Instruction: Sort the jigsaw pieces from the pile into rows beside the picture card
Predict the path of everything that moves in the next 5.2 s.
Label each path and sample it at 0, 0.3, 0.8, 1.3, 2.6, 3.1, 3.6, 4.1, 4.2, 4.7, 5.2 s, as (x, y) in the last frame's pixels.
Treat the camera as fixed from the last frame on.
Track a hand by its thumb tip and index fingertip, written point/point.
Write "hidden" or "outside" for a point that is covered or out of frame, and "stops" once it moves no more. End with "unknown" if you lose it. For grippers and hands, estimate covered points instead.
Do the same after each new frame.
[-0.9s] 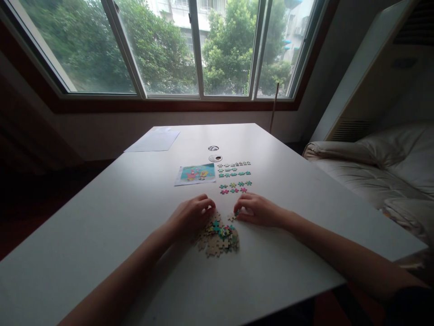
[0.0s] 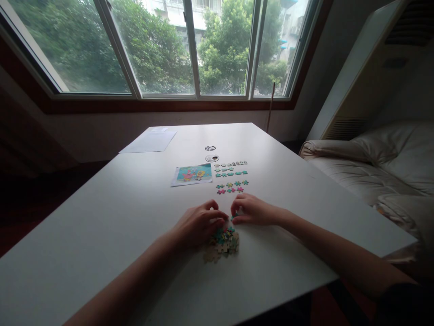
teal jigsaw edge piece: (231, 219) (233, 217) (226, 203) (220, 204) (237, 180) (253, 172) (250, 173) stops
green jigsaw edge piece: hidden hidden hidden hidden hidden hidden hidden hidden hidden (205, 220) (221, 208)
left hand: (221, 222)/(228, 220) (219, 216)/(224, 214) (220, 209)/(222, 211) (220, 206)/(219, 210) (195, 210)/(197, 212) (193, 217)/(194, 221) (189, 230)/(192, 232) (193, 230)/(196, 230) (194, 229)/(196, 231) (199, 219)/(202, 223) (221, 208)/(220, 216)
right hand: (234, 223)/(233, 217) (236, 222)/(234, 217) (228, 205)/(226, 202) (223, 207)/(224, 204) (241, 188)/(239, 180) (255, 174)/(254, 171) (254, 177)/(250, 176) (254, 178)/(249, 175) (253, 179)/(248, 176) (240, 198)/(234, 198) (224, 215)/(224, 202)

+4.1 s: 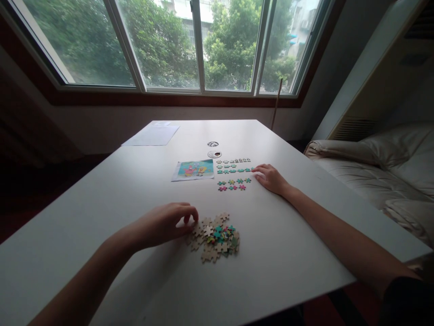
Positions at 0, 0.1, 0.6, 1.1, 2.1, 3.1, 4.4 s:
green jigsaw edge piece: hidden hidden (205, 217) (222, 205) (232, 190) (242, 165) (237, 165)
left hand: (192, 226)/(195, 227) (193, 225)/(196, 227) (199, 216)/(202, 219) (222, 205)/(221, 214) (212, 208)/(215, 209) (211, 214)/(217, 212) (207, 217)/(209, 214)
right hand: (257, 176)/(252, 172) (256, 177)/(251, 173) (242, 196)/(235, 196) (224, 213)/(225, 199) (235, 199)/(236, 189) (242, 168)/(244, 166) (226, 215)/(224, 213)

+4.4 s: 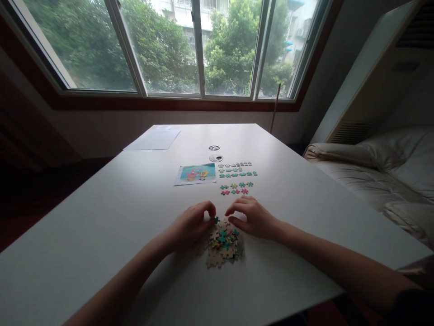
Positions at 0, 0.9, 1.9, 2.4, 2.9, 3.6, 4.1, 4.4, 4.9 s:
turquoise jigsaw piece: (216, 219) (226, 215) (244, 186) (237, 196) (233, 206) (227, 199) stops
left hand: (211, 221)/(213, 218) (224, 216)/(221, 213) (208, 213)/(209, 215) (208, 217)/(211, 220) (209, 217)/(211, 220) (210, 217)/(213, 220) (211, 217)/(213, 220) (213, 220)/(214, 221) (209, 221)/(216, 221)
right hand: (231, 219)/(228, 217) (231, 216)/(231, 216) (251, 189)/(250, 189) (243, 199)/(243, 200) (240, 208)/(236, 206) (230, 212)/(223, 200) (231, 211)/(227, 204) stops

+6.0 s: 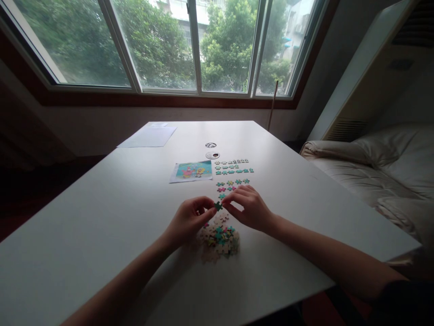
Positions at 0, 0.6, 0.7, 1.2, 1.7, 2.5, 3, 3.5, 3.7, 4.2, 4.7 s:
green jigsaw edge piece: (218, 206) (218, 205) (218, 205) (219, 208) (219, 206) (227, 196) (235, 180) (243, 166) stops
teal and pink jigsaw piece: (205, 225) (205, 225) (205, 225) (205, 225) (205, 225) (205, 225) (203, 223) (201, 218) stops
left hand: (217, 211)/(216, 212) (218, 210)/(213, 214) (219, 211)/(213, 216) (218, 212)/(212, 218) (218, 212)/(212, 218) (204, 214)/(204, 217) (204, 219)/(203, 220) (198, 213)/(202, 217) (198, 213)/(201, 217) (200, 221)/(203, 219) (200, 219)/(198, 218)
right hand: (226, 205)/(225, 205) (225, 207)/(225, 207) (226, 208)/(225, 207) (224, 212)/(225, 209) (226, 209)/(225, 208) (235, 198)/(233, 197) (240, 182)/(240, 183) (246, 166)/(246, 166) (246, 166)/(246, 166) (235, 191)/(234, 192) (229, 216)/(227, 217)

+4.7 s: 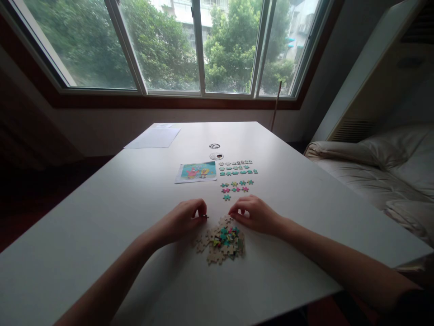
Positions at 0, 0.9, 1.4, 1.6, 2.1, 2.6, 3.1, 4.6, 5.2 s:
teal and pink jigsaw piece: (205, 216) (223, 214) (232, 198) (237, 190) (237, 190) (236, 193) (262, 181) (253, 188) (253, 188)
left hand: (205, 219)/(203, 218) (224, 213)/(221, 205) (217, 206)/(215, 201) (213, 203)/(211, 200) (210, 201)/(209, 201) (212, 210)/(214, 211) (209, 210)/(212, 212) (215, 223)/(227, 220) (224, 213)/(223, 217)
right hand: (233, 216)/(232, 217) (229, 215)/(228, 215) (240, 199)/(239, 200) (245, 193)/(244, 193) (245, 192)/(243, 192) (241, 196)/(241, 197) (266, 182)/(266, 182) (231, 221)/(227, 218) (229, 211)/(231, 213)

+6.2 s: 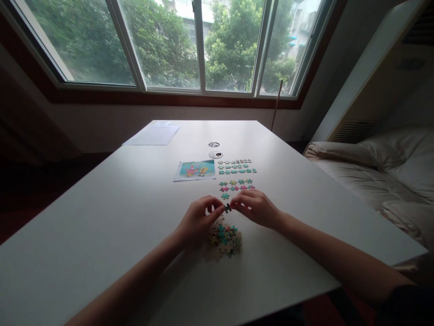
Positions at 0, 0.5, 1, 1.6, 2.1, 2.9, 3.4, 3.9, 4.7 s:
dark multicolored jigsaw piece: (227, 208) (225, 206) (229, 212) (228, 210) (242, 193) (260, 190) (261, 188) (260, 190) (265, 191)
green jigsaw piece: hidden hidden hidden hidden (222, 221) (217, 215) (217, 213) (216, 212) (226, 204)
left hand: (223, 208)/(224, 211) (224, 209)/(221, 213) (225, 211)/(224, 212) (225, 213)/(223, 214) (217, 210)/(218, 211) (211, 213)/(217, 212) (213, 213)/(217, 211) (216, 212)/(218, 211) (223, 202)/(220, 207)
right hand: (234, 207)/(232, 207) (232, 209)/(232, 207) (232, 215)/(233, 215) (233, 212)/(233, 209) (250, 194)/(248, 193) (264, 189)/(264, 188) (265, 188)/(263, 187) (258, 191)/(256, 192) (227, 216)/(228, 214)

